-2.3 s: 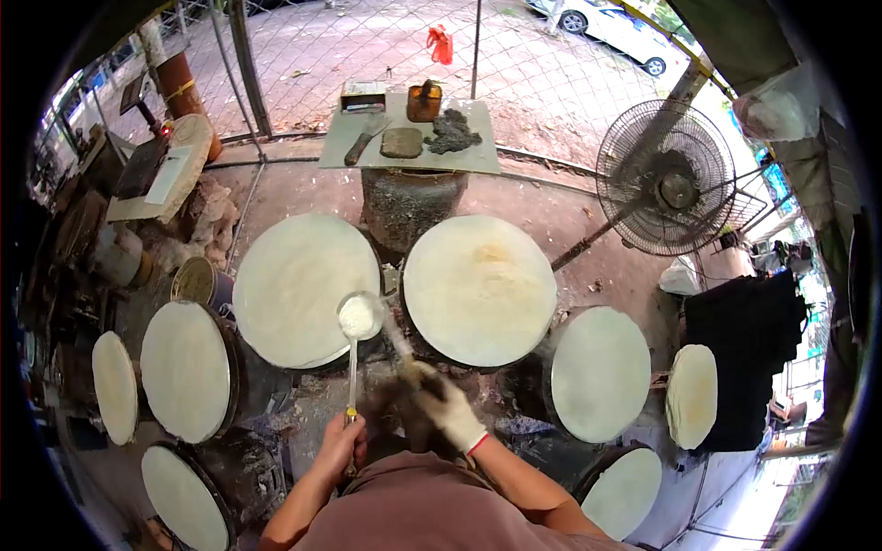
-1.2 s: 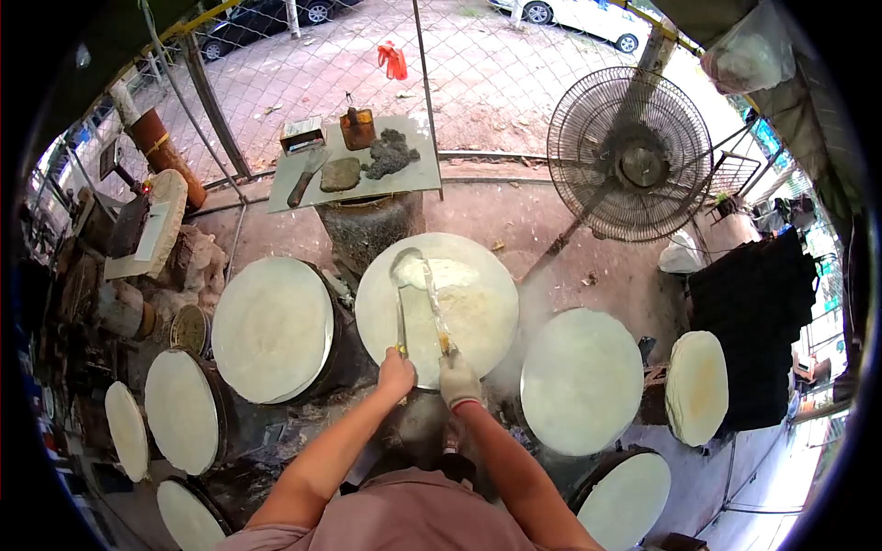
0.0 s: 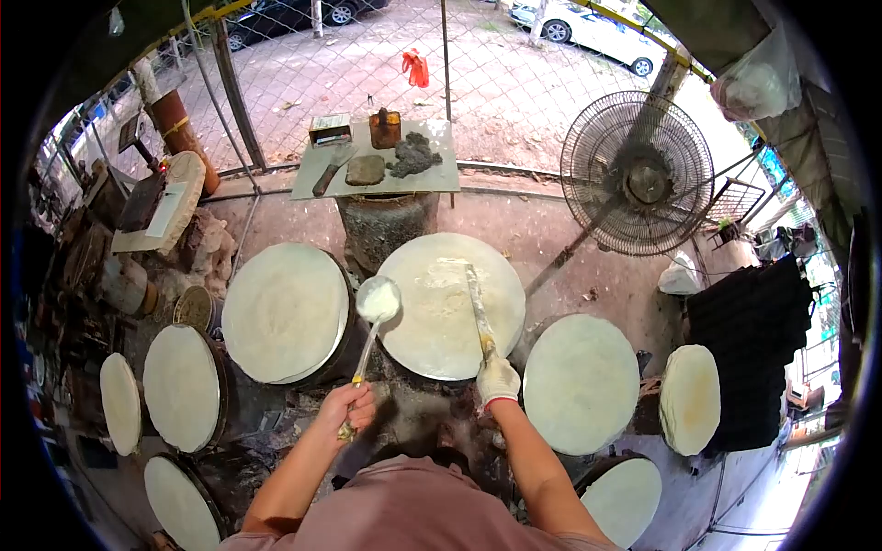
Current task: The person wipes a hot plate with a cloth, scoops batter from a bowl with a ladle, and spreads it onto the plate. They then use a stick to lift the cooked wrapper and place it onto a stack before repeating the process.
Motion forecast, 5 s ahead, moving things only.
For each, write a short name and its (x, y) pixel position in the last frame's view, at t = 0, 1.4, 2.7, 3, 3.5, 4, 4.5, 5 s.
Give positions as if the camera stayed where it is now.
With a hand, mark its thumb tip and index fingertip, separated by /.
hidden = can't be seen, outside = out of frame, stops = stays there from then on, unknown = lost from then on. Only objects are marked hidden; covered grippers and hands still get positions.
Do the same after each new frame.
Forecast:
metal ladle with yellow-trimmed handle: (369, 342) (332, 387) (321, 393) (322, 391) (305, 401) (227, 433) (199, 419) (197, 413)
long flat wooden spreader stick: (484, 331) (465, 339) (442, 335) (455, 351) (402, 351) (342, 283) (323, 278) (307, 271)
thin round cooked wrapper: (285, 313) (285, 313) (285, 313) (285, 313) (285, 313) (285, 313) (281, 310) (265, 300)
left hand: (363, 386)/(365, 392) (336, 431)/(340, 432) (325, 439)/(328, 436) (325, 436)/(329, 436) (318, 449)/(321, 447) (249, 472)/(251, 468) (217, 456)/(220, 453) (215, 450)/(217, 446)
right hand: (489, 359)/(493, 346) (476, 364)/(477, 350) (439, 357)/(446, 344) (458, 371)/(464, 359) (414, 375)/(417, 360) (334, 300)/(342, 301) (309, 301)/(319, 303) (283, 296)/(296, 292)

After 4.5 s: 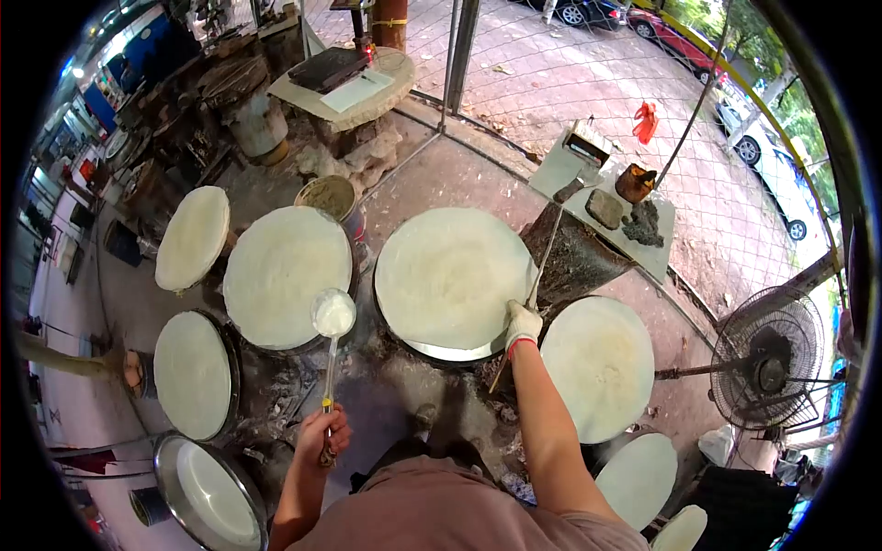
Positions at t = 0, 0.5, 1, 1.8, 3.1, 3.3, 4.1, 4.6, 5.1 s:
metal ladle with yellow-trimmed handle: (332, 358) (335, 352) (498, 398) (632, 526) (366, 510) (345, 485) (363, 457) stops
long flat wooden spreader stick: (535, 289) (560, 293) (685, 500) outside (347, 544) (325, 529) (365, 499) stops
thin round cooked wrapper: (455, 278) (467, 271) (627, 461) outside hidden hidden hidden hidden hidden
left hand: (333, 411)/(337, 409) (336, 405)/(339, 401) (479, 439)/(477, 440) (604, 550)/outside (357, 541)/(368, 545) (339, 518)/(348, 522) (365, 488)/(372, 492) stops
right hand: (511, 302)/(512, 306) (525, 300)/(527, 299) (662, 500)/(670, 491) outside (371, 550)/(371, 525) (357, 550)/(350, 529) (523, 412)/(521, 416) (521, 402)/(519, 404) (510, 452)/(512, 456)

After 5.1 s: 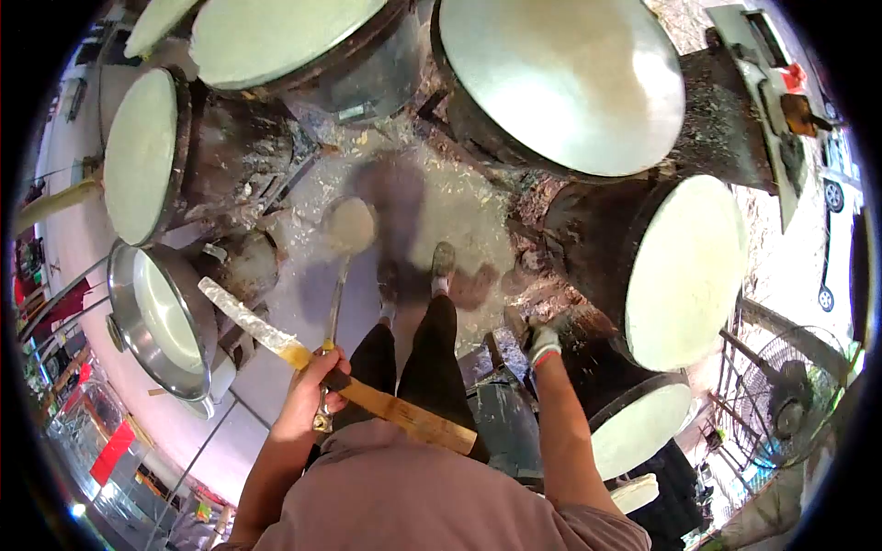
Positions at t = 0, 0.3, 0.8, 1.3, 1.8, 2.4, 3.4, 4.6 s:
metal ladle with yellow-trimmed handle: (339, 284) (354, 299) (512, 382) (453, 344) (451, 338) (480, 345) (640, 500) (433, 519)
long flat wooden spreader stick: (325, 372) (330, 412) (413, 472) (356, 440) (351, 436) (377, 433) (588, 527) (399, 542)
thin round cooked wrapper with browned patch: (686, 273) (686, 273) (686, 273) (697, 281) (711, 290) (694, 331) outside hidden
left hand: (329, 351)/(340, 357) (339, 385)/(344, 402) (432, 454)/(437, 453) (376, 417)/(379, 424) (371, 411)/(373, 421) (404, 419)/(398, 423) (607, 519)/(599, 520) (437, 537)/(436, 521)
right hand: (530, 318)/(530, 325) (559, 351)/(555, 348) (681, 394)/(680, 387) (694, 364)/(688, 359) (720, 372)/(712, 366) (694, 426)/(686, 412) outside outside/(433, 539)

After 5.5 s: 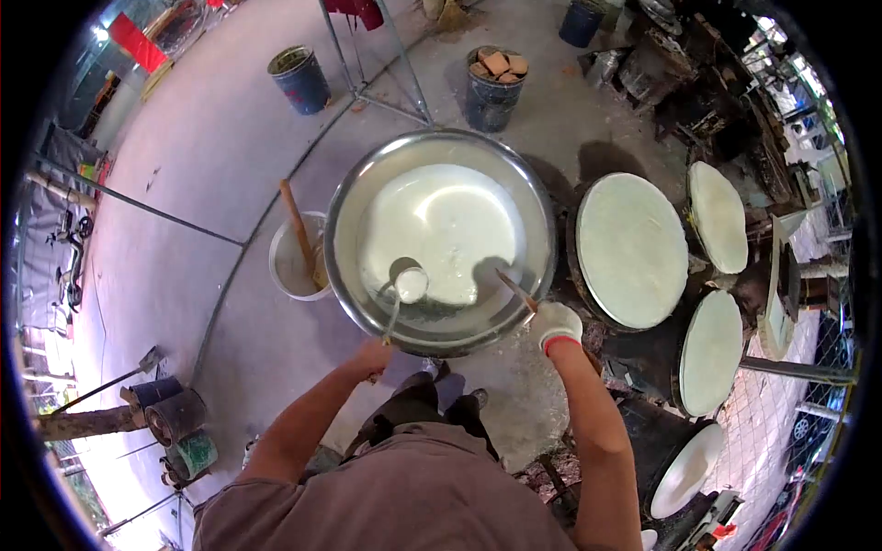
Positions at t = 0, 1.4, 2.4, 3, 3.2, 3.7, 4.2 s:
metal ladle with yellow-trimmed handle: (395, 311) (457, 219) (383, 219) (603, 465) (641, 529) outside outside
long flat wooden spreader stick: (549, 320) (499, 276) (544, 327) (594, 471) (590, 547) outside outside
left hand: (394, 350)/(388, 357) (447, 264)/(439, 269) (364, 301)/(357, 302) (567, 482)/(560, 486) (616, 537)/(610, 539) outside outside
right hand: (534, 313)/(540, 317) (501, 280)/(496, 281) (546, 354)/(539, 340) (585, 486)/(599, 473) outside outside outside

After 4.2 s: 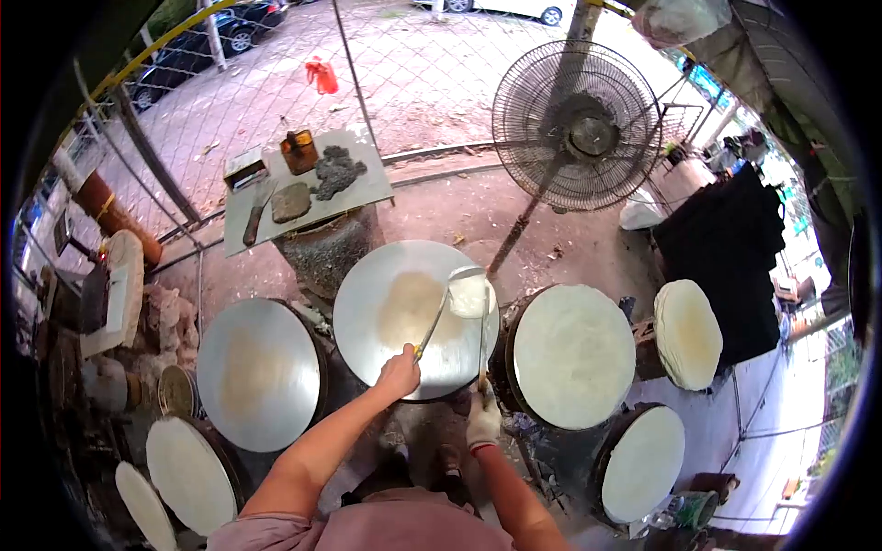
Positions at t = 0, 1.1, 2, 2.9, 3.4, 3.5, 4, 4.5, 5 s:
metal ladle with yellow-trimmed handle: (437, 317) (360, 274) (320, 309) (297, 345) (313, 364) (327, 369) (373, 407) (375, 415) (297, 411)
long flat wooden spreader stick: (482, 372) (459, 346) (414, 315) (445, 296) (429, 322) (447, 344) (449, 325) (449, 357) (376, 436)
left hand: (415, 365)/(408, 358) (323, 321)/(331, 292) (302, 380)/(300, 360) (328, 401)/(326, 403) (348, 424)/(344, 425) (359, 438)/(350, 436) (390, 484)/(379, 479) (385, 488)/(373, 479) (314, 488)/(304, 475)
right hand: (483, 392)/(495, 378) (452, 353)/(455, 345) (426, 334)/(425, 332) (452, 312)/(448, 308) (438, 319)/(435, 323) (461, 327)/(455, 331) (458, 336)/(447, 336) (468, 362)/(460, 360) (371, 436)/(372, 429)

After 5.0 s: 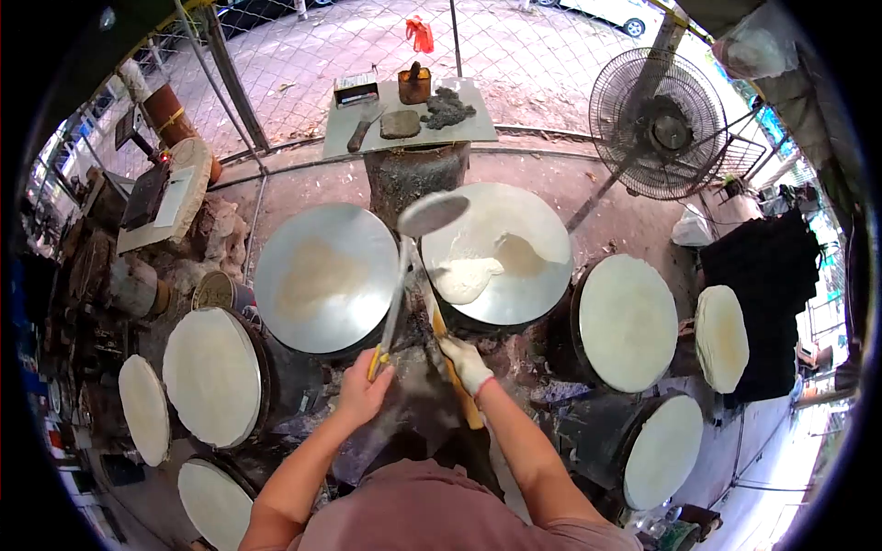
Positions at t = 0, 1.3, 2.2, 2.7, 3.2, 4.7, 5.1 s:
metal ladle with yellow-trimmed handle: (400, 282) (423, 371) (457, 352) (427, 348) (473, 357) (484, 337) (359, 274)
long flat wooden spreader stick: (446, 347) (546, 335) (561, 287) (559, 311) (545, 299) (530, 322) (490, 307)
left hand: (391, 371)/(382, 356) (437, 442)/(437, 427) (460, 425)/(461, 412) (429, 415)/(429, 403) (469, 414)/(470, 405) (488, 370)/(491, 373) (396, 350)/(391, 345)
right hand: (444, 344)/(441, 342) (549, 355)/(549, 355) (557, 298)/(562, 296) (558, 323)/(557, 316) (546, 308)/(544, 305) (544, 341)/(536, 331) (500, 324)/(495, 314)

